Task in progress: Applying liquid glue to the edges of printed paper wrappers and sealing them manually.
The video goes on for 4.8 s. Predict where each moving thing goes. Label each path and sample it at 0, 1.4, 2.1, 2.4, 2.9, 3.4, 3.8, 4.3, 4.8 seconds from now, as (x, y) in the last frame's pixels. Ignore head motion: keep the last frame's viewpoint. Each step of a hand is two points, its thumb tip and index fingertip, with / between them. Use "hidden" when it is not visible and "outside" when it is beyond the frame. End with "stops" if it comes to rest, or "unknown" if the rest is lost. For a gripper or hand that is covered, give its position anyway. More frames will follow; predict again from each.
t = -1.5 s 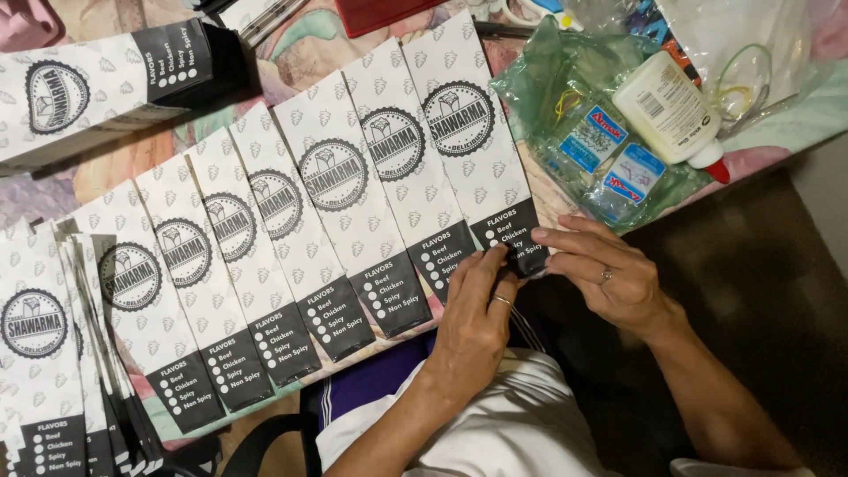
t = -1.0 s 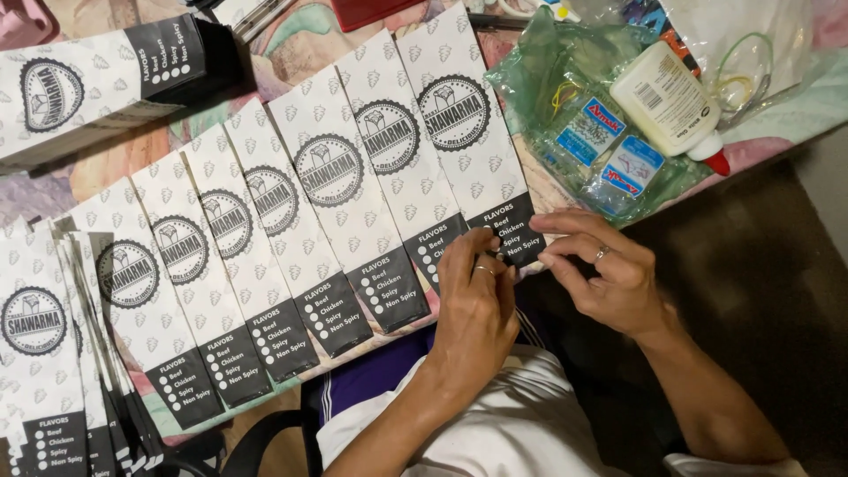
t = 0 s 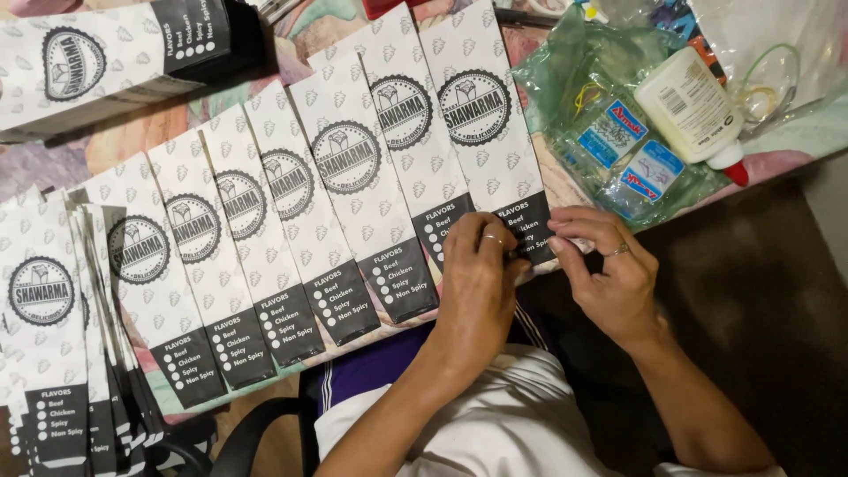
black and white shawarma wrapper: (413, 143) (413, 143) (418, 155) (423, 167) (424, 169) (426, 164) stops
left hand: (531, 268)/(512, 252) (516, 284)/(511, 267) (469, 295)/(451, 268) (460, 305)/(459, 290) (459, 304)/(454, 302) (460, 287)/(453, 293) (463, 285)/(451, 293) (481, 274)/(454, 267) (470, 285)/(451, 266)
right hand: (548, 232)/(555, 228) (555, 231)/(546, 231) (467, 293)/(456, 265) (484, 291)/(480, 281) (490, 284)/(485, 290) (489, 275)/(494, 277) (478, 271)/(495, 267) (485, 260)/(487, 258) (463, 268)/(482, 250)

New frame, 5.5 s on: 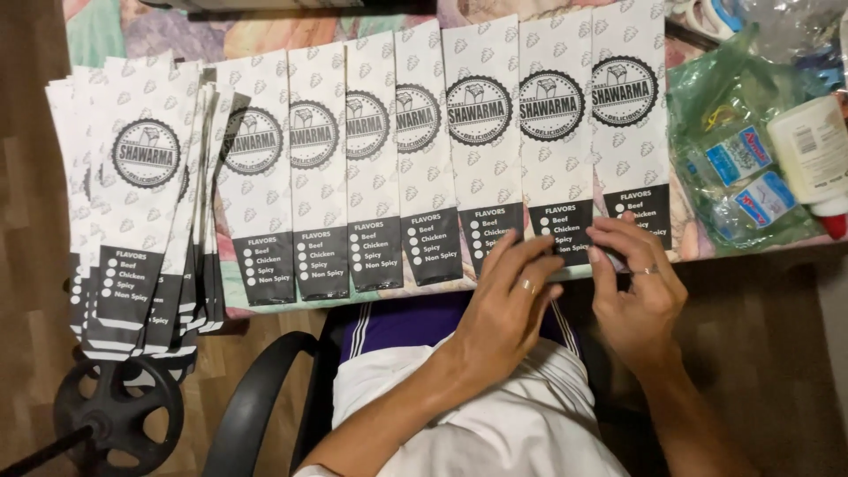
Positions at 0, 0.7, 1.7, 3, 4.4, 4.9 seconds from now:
left hand: (554, 282)/(556, 257) (486, 284)/(485, 274) (492, 274)/(479, 279) (503, 268)/(483, 255) (472, 264)/(477, 254) (505, 273)/(481, 256)
right hand: (586, 242)/(588, 236) (509, 277)/(510, 270) (513, 267)/(519, 273) (513, 260)/(517, 258) (514, 257)/(520, 251) (517, 252)/(521, 254)

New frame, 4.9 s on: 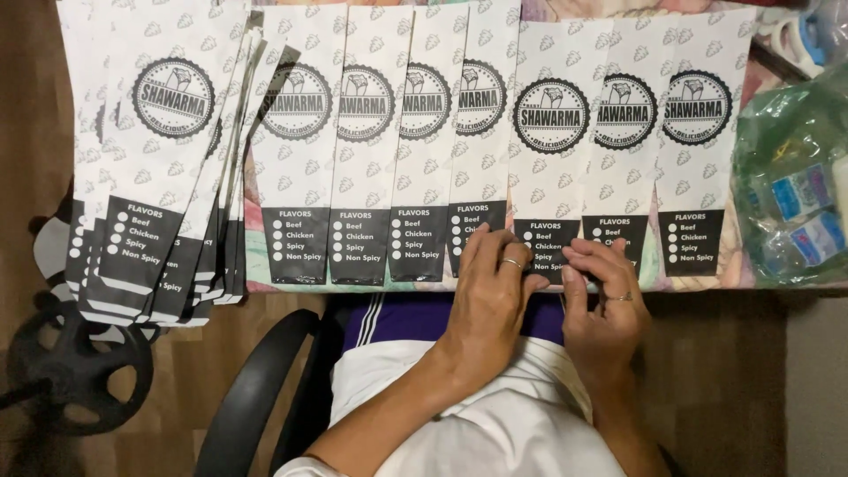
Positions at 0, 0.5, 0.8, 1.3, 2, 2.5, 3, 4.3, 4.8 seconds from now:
black and white shawarma wrapper: (481, 135) (481, 135) (481, 135) (482, 151) stops
left hand: (551, 281)/(529, 261) (515, 276)/(530, 262) (475, 298)/(477, 285) (459, 288)/(461, 275) (464, 281)/(457, 286) (461, 279)/(455, 276) (468, 268)/(460, 252) (443, 282)/(459, 261) (386, 295)/(388, 276)
right hand: (566, 261)/(571, 263) (577, 266)/(571, 264) (543, 276)/(552, 264) (482, 291)/(486, 275) (493, 277)/(498, 285) (483, 270)/(497, 267) (496, 271)/(501, 267) (500, 269)/(499, 267) (415, 292)/(420, 274)

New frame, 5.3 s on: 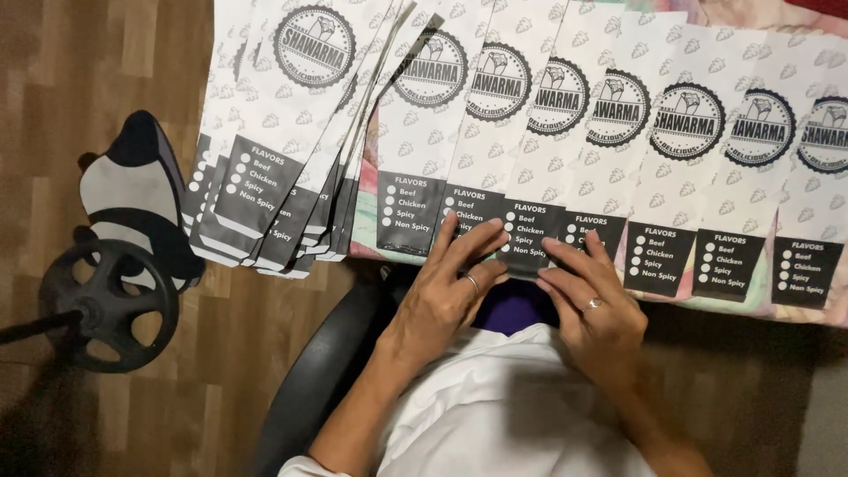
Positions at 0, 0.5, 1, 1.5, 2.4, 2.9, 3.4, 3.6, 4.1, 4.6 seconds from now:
left hand: (508, 273)/(502, 268) (512, 259)/(502, 261) (503, 256)/(507, 246) (505, 250)/(505, 234) (445, 269)/(472, 250) (445, 266)/(453, 248) (448, 263)/(446, 257) (451, 263)/(446, 258) (451, 250)/(440, 254) (439, 247)/(435, 232)
right hand: (534, 277)/(538, 270) (536, 262)/(546, 274) (540, 260)/(546, 254) (526, 257)/(541, 243) (522, 262)/(524, 250) (468, 275)/(479, 260) (477, 270)/(482, 268) (479, 267)/(483, 266) (479, 258)/(487, 267) (483, 255)/(489, 242)

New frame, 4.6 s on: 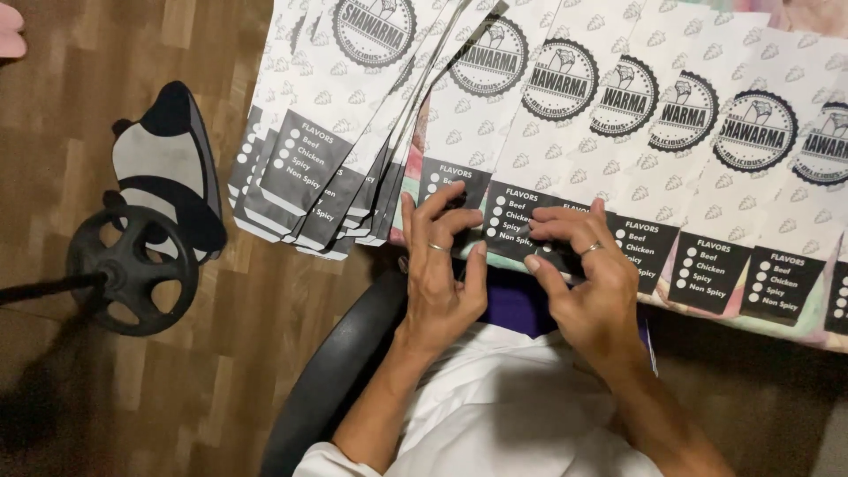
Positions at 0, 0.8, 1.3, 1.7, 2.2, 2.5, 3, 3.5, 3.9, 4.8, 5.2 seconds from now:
black and white shawarma wrapper: (473, 97) (473, 97) (473, 97) (473, 97) (476, 104) (476, 110) (478, 111) (477, 109) (473, 109) (465, 117) (467, 110)
left hand: (481, 238)/(481, 223) (489, 230)/(467, 204) (488, 235)/(461, 203) (498, 274)/(464, 219) (423, 244)/(424, 211) (423, 243)/(427, 231) (422, 239)/(421, 237) (427, 224)/(405, 226) (418, 223)/(412, 217) (422, 237)/(389, 206) (406, 249)/(402, 233)
right hand: (525, 251)/(534, 237) (520, 251)/(531, 232) (523, 254)/(531, 236) (530, 257)/(534, 239) (443, 252)/(451, 238) (445, 256)/(454, 248) (457, 246)/(460, 248) (455, 236)/(467, 244) (459, 239)/(461, 226) (447, 252)/(457, 240) (455, 264)/(457, 250)

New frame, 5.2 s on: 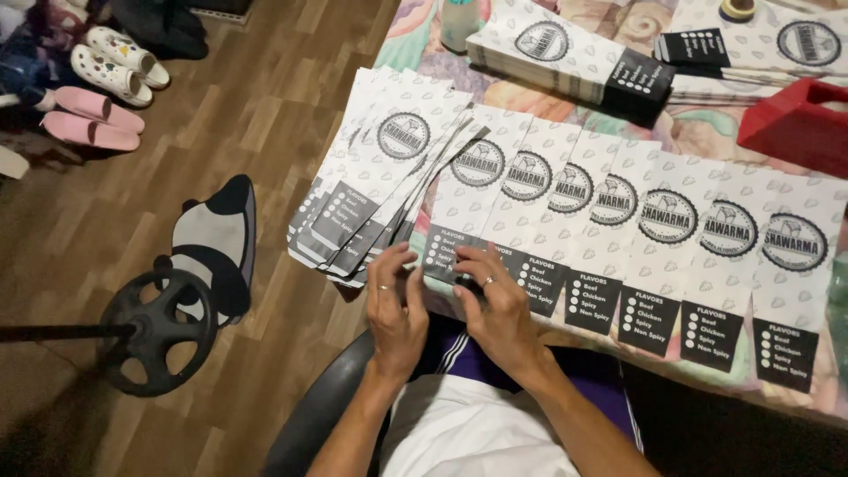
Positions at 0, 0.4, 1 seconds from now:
left hand: (416, 265)/(415, 253) (477, 281)/(475, 297) (569, 335)/(522, 342)
right hand: (452, 283)/(453, 269) (545, 295)/(544, 309) (793, 358)/(802, 374)

